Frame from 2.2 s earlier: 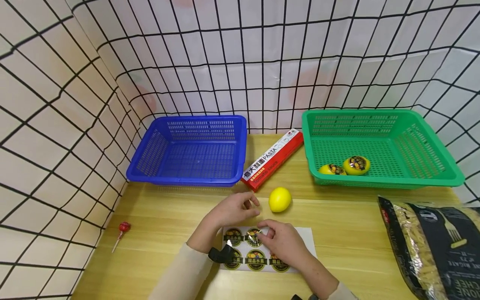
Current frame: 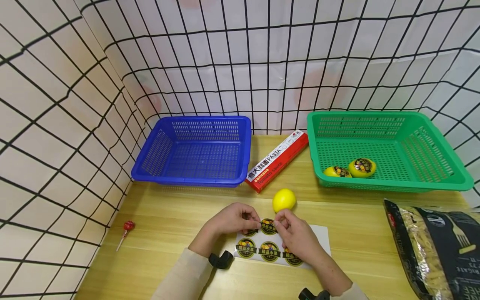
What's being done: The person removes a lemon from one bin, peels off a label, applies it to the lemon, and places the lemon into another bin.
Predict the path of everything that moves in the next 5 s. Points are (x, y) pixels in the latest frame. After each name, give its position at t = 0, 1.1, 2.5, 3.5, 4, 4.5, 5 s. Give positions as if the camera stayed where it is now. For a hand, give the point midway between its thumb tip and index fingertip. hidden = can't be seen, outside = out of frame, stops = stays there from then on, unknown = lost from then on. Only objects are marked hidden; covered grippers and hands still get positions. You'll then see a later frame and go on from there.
round black and gold sticker: (268, 226) (276, 207) (285, 195) stops
left hand: (263, 226) (271, 207) (281, 191) (281, 195) stops
right hand: (277, 223) (287, 213) (295, 200) stops

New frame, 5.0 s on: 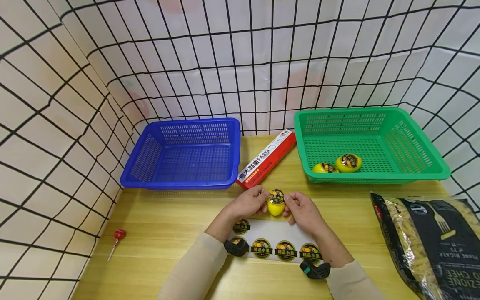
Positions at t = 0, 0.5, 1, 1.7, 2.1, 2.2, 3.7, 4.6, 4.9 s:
left hand: (271, 197) (271, 197) (272, 195) (276, 188) (277, 187) (278, 189) (277, 192) (268, 190) (267, 190)
right hand: (287, 199) (287, 199) (288, 197) (290, 189) (288, 186) (285, 187) (286, 185) (281, 188) (280, 188)

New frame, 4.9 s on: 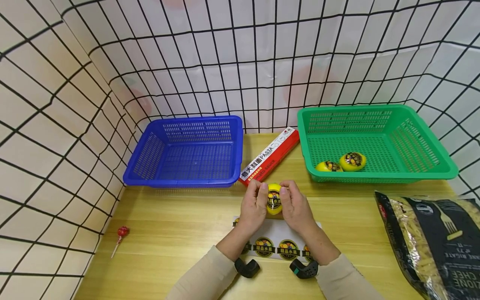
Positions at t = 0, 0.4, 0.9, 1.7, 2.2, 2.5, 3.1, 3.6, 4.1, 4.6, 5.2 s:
yellow lemon: (274, 199) (277, 201) (275, 201) (274, 202) (276, 205) (276, 204) (279, 196) stops
round black and gold sticker: (274, 200) (275, 203) (277, 201) (278, 203) (279, 204) (278, 206) (279, 193) (284, 199) (286, 201) (285, 202) (281, 201)
left hand: (269, 188) (271, 190) (273, 190) (274, 190) (275, 192) (276, 193) (278, 191) (282, 197) (284, 198) stops
right hand: (283, 187) (280, 191) (284, 188) (285, 186) (275, 200) (273, 204) (283, 184) (287, 185) stops

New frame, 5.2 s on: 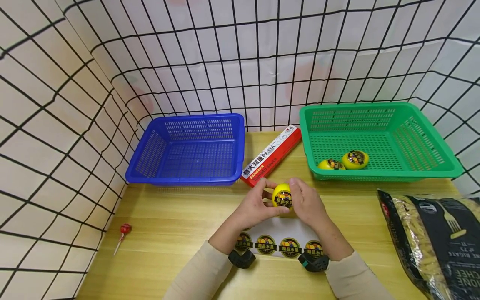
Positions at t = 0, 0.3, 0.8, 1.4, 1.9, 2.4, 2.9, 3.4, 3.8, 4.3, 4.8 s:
yellow lemon: (283, 197) (283, 199) (279, 193) (279, 193) (278, 193) (278, 183) (288, 168) (315, 150) (325, 142) (334, 147) (336, 150)
round black and gold sticker: (283, 199) (283, 199) (279, 193) (279, 192) (277, 190) (277, 182) (289, 168) (316, 150) (328, 145) (337, 149) (339, 152)
left hand: (286, 199) (285, 199) (283, 189) (281, 187) (282, 186) (280, 177) (292, 163) (321, 144) (334, 138) (344, 147) (346, 153)
right hand: (291, 183) (293, 181) (304, 177) (365, 165) (373, 165) stops

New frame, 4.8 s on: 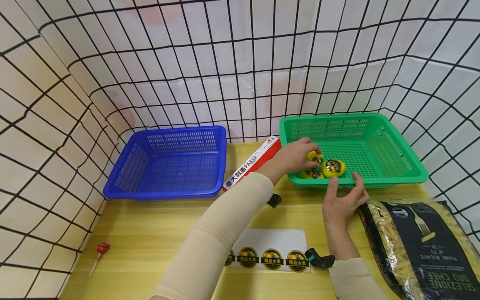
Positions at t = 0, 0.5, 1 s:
left hand: (323, 160) (323, 157) (307, 157)

